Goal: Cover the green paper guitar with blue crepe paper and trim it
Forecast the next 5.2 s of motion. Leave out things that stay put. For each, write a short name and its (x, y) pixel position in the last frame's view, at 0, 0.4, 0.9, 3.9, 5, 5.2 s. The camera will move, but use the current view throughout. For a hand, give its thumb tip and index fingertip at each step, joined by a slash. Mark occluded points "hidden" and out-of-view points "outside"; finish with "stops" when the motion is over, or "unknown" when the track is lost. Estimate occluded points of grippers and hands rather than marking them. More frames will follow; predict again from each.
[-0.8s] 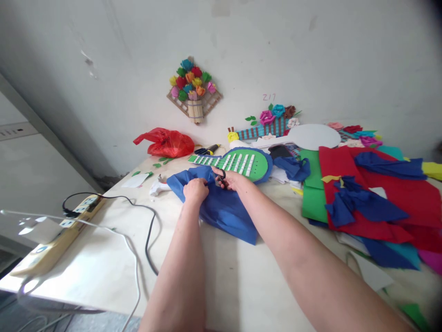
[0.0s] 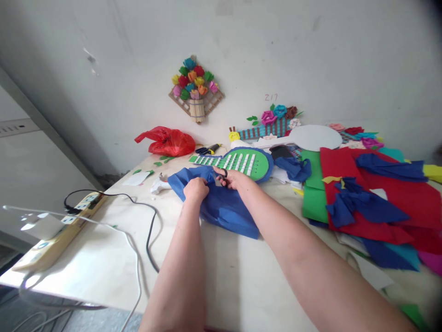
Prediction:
green paper guitar with blue border: (239, 164) (239, 164) (239, 164) (231, 169) (228, 174) (230, 173)
black-handled scissors: (221, 179) (221, 178) (222, 179) hidden (267, 171) (267, 170)
large blue crepe paper sheet: (218, 201) (219, 202) (219, 204) (317, 162) stops
left hand: (206, 188)/(208, 183) (206, 189)/(208, 184) (205, 189)/(207, 184) (226, 176)/(222, 176) (221, 183)/(211, 180) (235, 185)/(225, 171)

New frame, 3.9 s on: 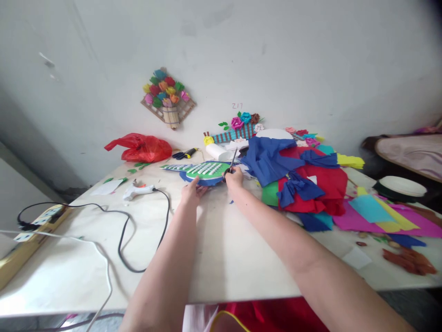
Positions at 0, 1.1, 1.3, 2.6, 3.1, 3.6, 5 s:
black-handled scissors: hidden (235, 170) (236, 170) (225, 179) stops
left hand: (199, 177)/(196, 178) (195, 184)/(186, 182) (206, 184)/(196, 173) (212, 191)/(210, 184) stops

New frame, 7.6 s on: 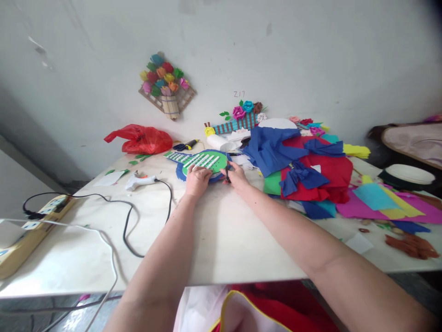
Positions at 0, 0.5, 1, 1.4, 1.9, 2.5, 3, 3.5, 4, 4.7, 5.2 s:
green paper guitar with blue border: (202, 163) (201, 163) (201, 162) (201, 161) (201, 161) (197, 160) (196, 159) (195, 159) (194, 159) (192, 159) (190, 160)
black-handled scissors: (227, 166) (229, 175) (234, 182) (233, 177) (232, 177) (229, 178) (230, 176) (234, 175) (234, 175) (232, 175) (229, 176)
right hand: (220, 170)/(224, 162) (228, 183)/(224, 179) (238, 192)/(233, 186) (233, 187)/(231, 182) (230, 187)/(231, 181) (231, 186)/(232, 181) (233, 185)/(232, 179) (237, 182)/(234, 175) (237, 182)/(235, 176) (235, 182)/(233, 176) (232, 183)/(231, 179)

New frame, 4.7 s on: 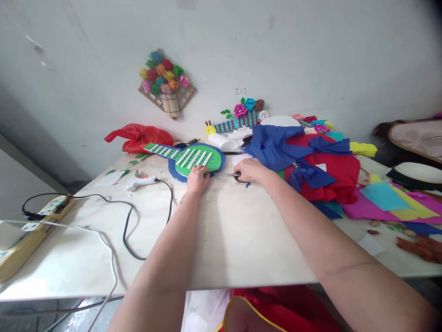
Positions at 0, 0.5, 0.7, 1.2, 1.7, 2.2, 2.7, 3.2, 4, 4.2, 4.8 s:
green paper guitar with blue border: (193, 159) (191, 159) (189, 160) (188, 160) (188, 161) (192, 158) (195, 158) (195, 159) (199, 161) (201, 159) (203, 157)
black-handled scissors: (233, 174) (231, 176) (229, 176) (230, 175) (234, 176) (226, 163) (226, 158) (223, 160) (232, 162) stops
left hand: (207, 174)/(211, 174) (208, 175)/(211, 174) (208, 176)/(211, 174) (207, 175)/(211, 174) (208, 176)/(212, 174) (207, 177)/(212, 175) (205, 178)/(209, 176) (208, 176)/(207, 170) (210, 171)/(214, 170) (210, 169)/(212, 169) (210, 169)/(207, 164)
right hand: (237, 181)/(235, 176) (234, 183)/(233, 178) (232, 183)/(232, 180) (234, 182)/(233, 179) (236, 184)/(237, 180) (220, 166)/(222, 164) (219, 164)/(221, 160) (217, 164)/(219, 160) (224, 162)/(230, 159) (224, 162)/(231, 156) (227, 160)/(235, 154)

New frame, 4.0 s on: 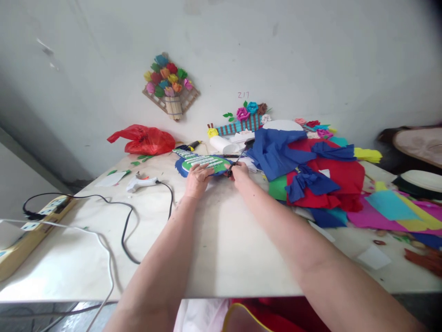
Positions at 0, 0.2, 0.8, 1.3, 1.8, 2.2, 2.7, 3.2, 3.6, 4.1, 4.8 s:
green paper guitar with blue border: (201, 163) (202, 162) (205, 159) (212, 147) (213, 160) stops
black-handled scissors: (233, 165) (235, 164) (237, 162) (242, 161) (240, 166) (240, 167) (238, 166) (235, 164) (234, 158) (245, 164) (245, 171)
left hand: (212, 174)/(215, 173) (211, 172)/(213, 172) (211, 172)/(209, 167) (214, 172)/(213, 163) (211, 171)/(196, 172) (211, 173)/(211, 171) (210, 178)/(209, 172) (206, 179)/(207, 173) (207, 177)/(208, 175) (206, 176)/(203, 171) (210, 174)/(209, 170)
right hand: (226, 165)/(232, 162) (226, 165)/(233, 159) (229, 163)/(236, 157) (231, 163)/(241, 158) (231, 168)/(240, 163) (230, 170)/(239, 164) (230, 172)/(237, 164) (229, 164)/(232, 164) (230, 162)/(236, 157) (240, 167)/(247, 166) (245, 174)/(248, 168)

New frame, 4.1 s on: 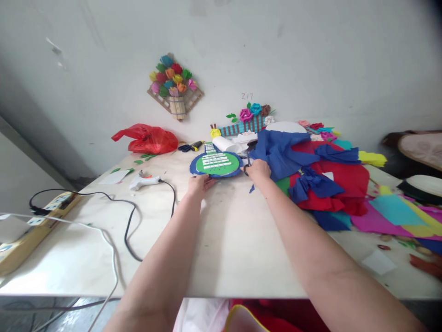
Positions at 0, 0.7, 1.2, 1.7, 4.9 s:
green paper guitar with blue border: (215, 162) (215, 162) (214, 161) (174, 142) (193, 148)
black-handled scissors: (249, 164) (249, 171) (246, 176) stops
left hand: (209, 176)/(205, 171) (212, 174)/(212, 170) (208, 173)/(210, 170) (179, 166)/(179, 161) (190, 167)/(190, 164)
right hand: (242, 168)/(250, 167) (248, 175)/(251, 169) (245, 168)/(245, 162) (225, 168)/(223, 168) unknown

